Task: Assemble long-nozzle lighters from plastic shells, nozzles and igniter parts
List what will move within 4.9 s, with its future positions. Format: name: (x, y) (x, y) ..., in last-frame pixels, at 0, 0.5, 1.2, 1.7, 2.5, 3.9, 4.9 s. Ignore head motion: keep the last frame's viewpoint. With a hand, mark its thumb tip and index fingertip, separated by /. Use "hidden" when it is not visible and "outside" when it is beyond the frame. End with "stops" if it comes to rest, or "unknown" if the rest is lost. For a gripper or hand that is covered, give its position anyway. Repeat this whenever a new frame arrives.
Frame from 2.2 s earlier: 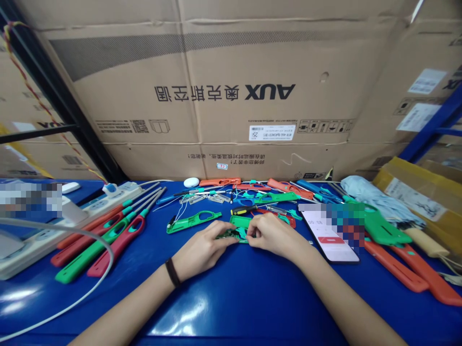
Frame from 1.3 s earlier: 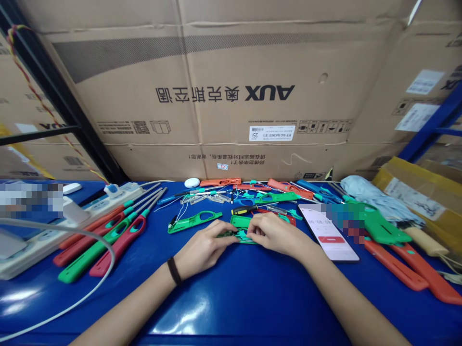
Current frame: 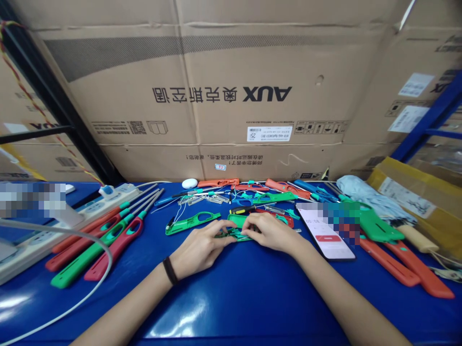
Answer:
green long-nozzle lighter body: (240, 237) (239, 238) (238, 238) (237, 234) (237, 232) (253, 239) (243, 238)
right hand: (245, 232)/(244, 235) (245, 234)/(245, 237) (244, 233)/(244, 236) (245, 237)/(245, 240) (248, 240)/(247, 244) (259, 224)/(250, 231) (246, 242)/(236, 243)

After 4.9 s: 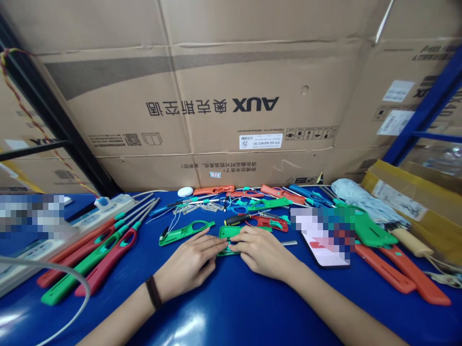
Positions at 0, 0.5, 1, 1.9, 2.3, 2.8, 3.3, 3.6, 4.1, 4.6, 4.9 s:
green shell half with wire: (186, 232) (186, 232) (192, 230) (210, 232) (210, 233) (192, 218) stops
green shell cover half: (237, 231) (237, 231) (237, 231) (237, 231) (237, 231) (237, 231) (241, 229) (235, 217) (225, 233) (222, 235) (221, 236)
left hand: (214, 259)/(235, 248) (209, 265)/(232, 247) (199, 235)/(209, 224) (203, 233)/(207, 224) (199, 239)/(208, 227) (191, 227)/(195, 218) (228, 233)/(233, 232) (222, 220)/(224, 220) (210, 243)/(212, 229) (206, 246)/(211, 230) (207, 246)/(212, 230)
right hand: (240, 252)/(229, 252) (235, 251)/(231, 253) (247, 232)/(234, 231) (255, 225)/(241, 224) (253, 226)/(241, 226) (253, 239)/(252, 232) (252, 231)/(250, 227) (254, 219)/(248, 206) (242, 238)/(238, 233) (238, 243)/(234, 239) (239, 244)/(234, 241)

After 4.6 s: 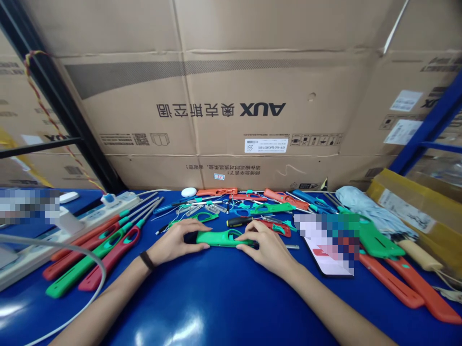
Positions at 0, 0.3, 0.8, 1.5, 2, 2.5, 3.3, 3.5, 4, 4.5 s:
green shell cover half: (224, 237) (223, 238) (223, 238) (224, 237) (225, 237) (224, 237) (228, 240) (228, 240) (227, 246) (224, 238)
left hand: (208, 247)/(213, 231) (209, 248)/(215, 232) (209, 246)/(216, 231) (210, 247)/(217, 227) (210, 246)/(217, 229) (210, 244)/(217, 231) (213, 245)/(214, 237) (213, 246)/(214, 242) (216, 251)/(221, 246) (218, 245)/(217, 238)

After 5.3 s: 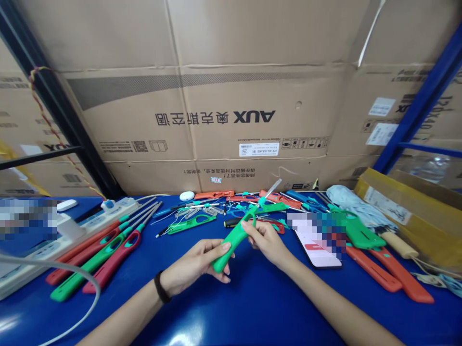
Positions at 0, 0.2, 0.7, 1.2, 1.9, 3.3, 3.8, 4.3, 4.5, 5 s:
green long-nozzle lighter body: (240, 232) (236, 235) (236, 235) (234, 228) (239, 234) (240, 239) (239, 250) (243, 260) (243, 260) (238, 255)
black and yellow screwdriver: (232, 223) (232, 223) (232, 223) (232, 223) (232, 223) (232, 223) (232, 223) (235, 227) (236, 228) (279, 205)
left hand: (233, 243)/(234, 256) (236, 236)/(237, 256) (233, 246)/(228, 262) (231, 244)/(227, 256) (234, 250)/(229, 264) (230, 249)/(226, 247) (229, 259)/(229, 246) (232, 266)/(237, 251) (233, 267)/(235, 252) (224, 230)/(224, 228)
right hand: (241, 222)/(251, 242) (240, 225)/(251, 243) (245, 216)/(255, 233) (258, 204)/(253, 212) (254, 212)/(250, 214) (301, 187)/(304, 179) (266, 208)/(261, 206) (250, 228)/(235, 223) (250, 227)/(237, 224) (269, 205)/(271, 195)

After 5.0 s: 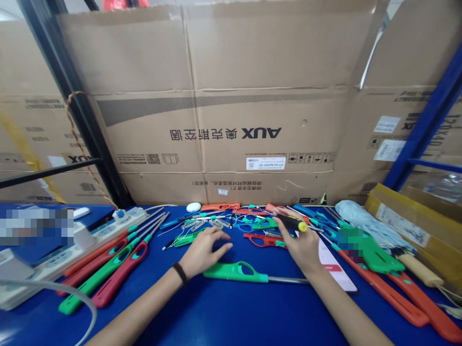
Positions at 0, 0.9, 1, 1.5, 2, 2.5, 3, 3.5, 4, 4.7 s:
green long-nozzle lighter body: (245, 274) (245, 274) (245, 274) (245, 274) (245, 274) (245, 274) (245, 274) (241, 260) (241, 265) (242, 265)
black and yellow screwdriver: (290, 223) (296, 216) (294, 215) (289, 217) (284, 218) (275, 226) (266, 242) (258, 262) stops
left hand: (231, 244)/(231, 242) (248, 218)/(247, 213) (251, 216)/(251, 209) (254, 219)/(255, 214) (240, 217)/(244, 214) (225, 255)/(232, 256) (220, 248)/(220, 250) (221, 247)/(220, 249) (219, 246)/(220, 247) (217, 251)/(219, 252)
right hand: (278, 220)/(279, 210) (285, 218)/(285, 203) (284, 217)/(284, 203) (279, 218)/(280, 200) (274, 220)/(274, 205) (267, 227)/(267, 213) (258, 243)/(253, 240) (250, 266)/(241, 257) stops

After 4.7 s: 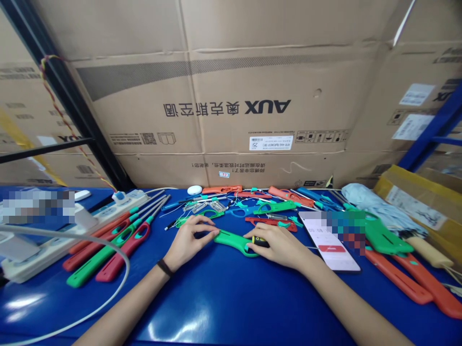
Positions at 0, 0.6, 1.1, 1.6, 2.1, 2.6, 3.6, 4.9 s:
black and yellow screwdriver: (262, 241) (261, 241) (262, 242) (262, 241) (264, 218) (220, 186) (215, 203) (208, 209)
left hand: (218, 232)/(220, 233) (219, 231)/(222, 230) (218, 230)/(221, 230) (217, 239)/(224, 236) (220, 242)/(224, 232) (220, 244)/(223, 231) (224, 247)/(225, 231) (225, 245)/(225, 231)
right hand: (251, 245)/(244, 239) (251, 245)/(244, 240) (250, 245)/(245, 240) (250, 245)/(245, 239) (247, 214)/(244, 212) (208, 174)/(206, 183) (212, 182)/(213, 191) (209, 191)/(199, 201)

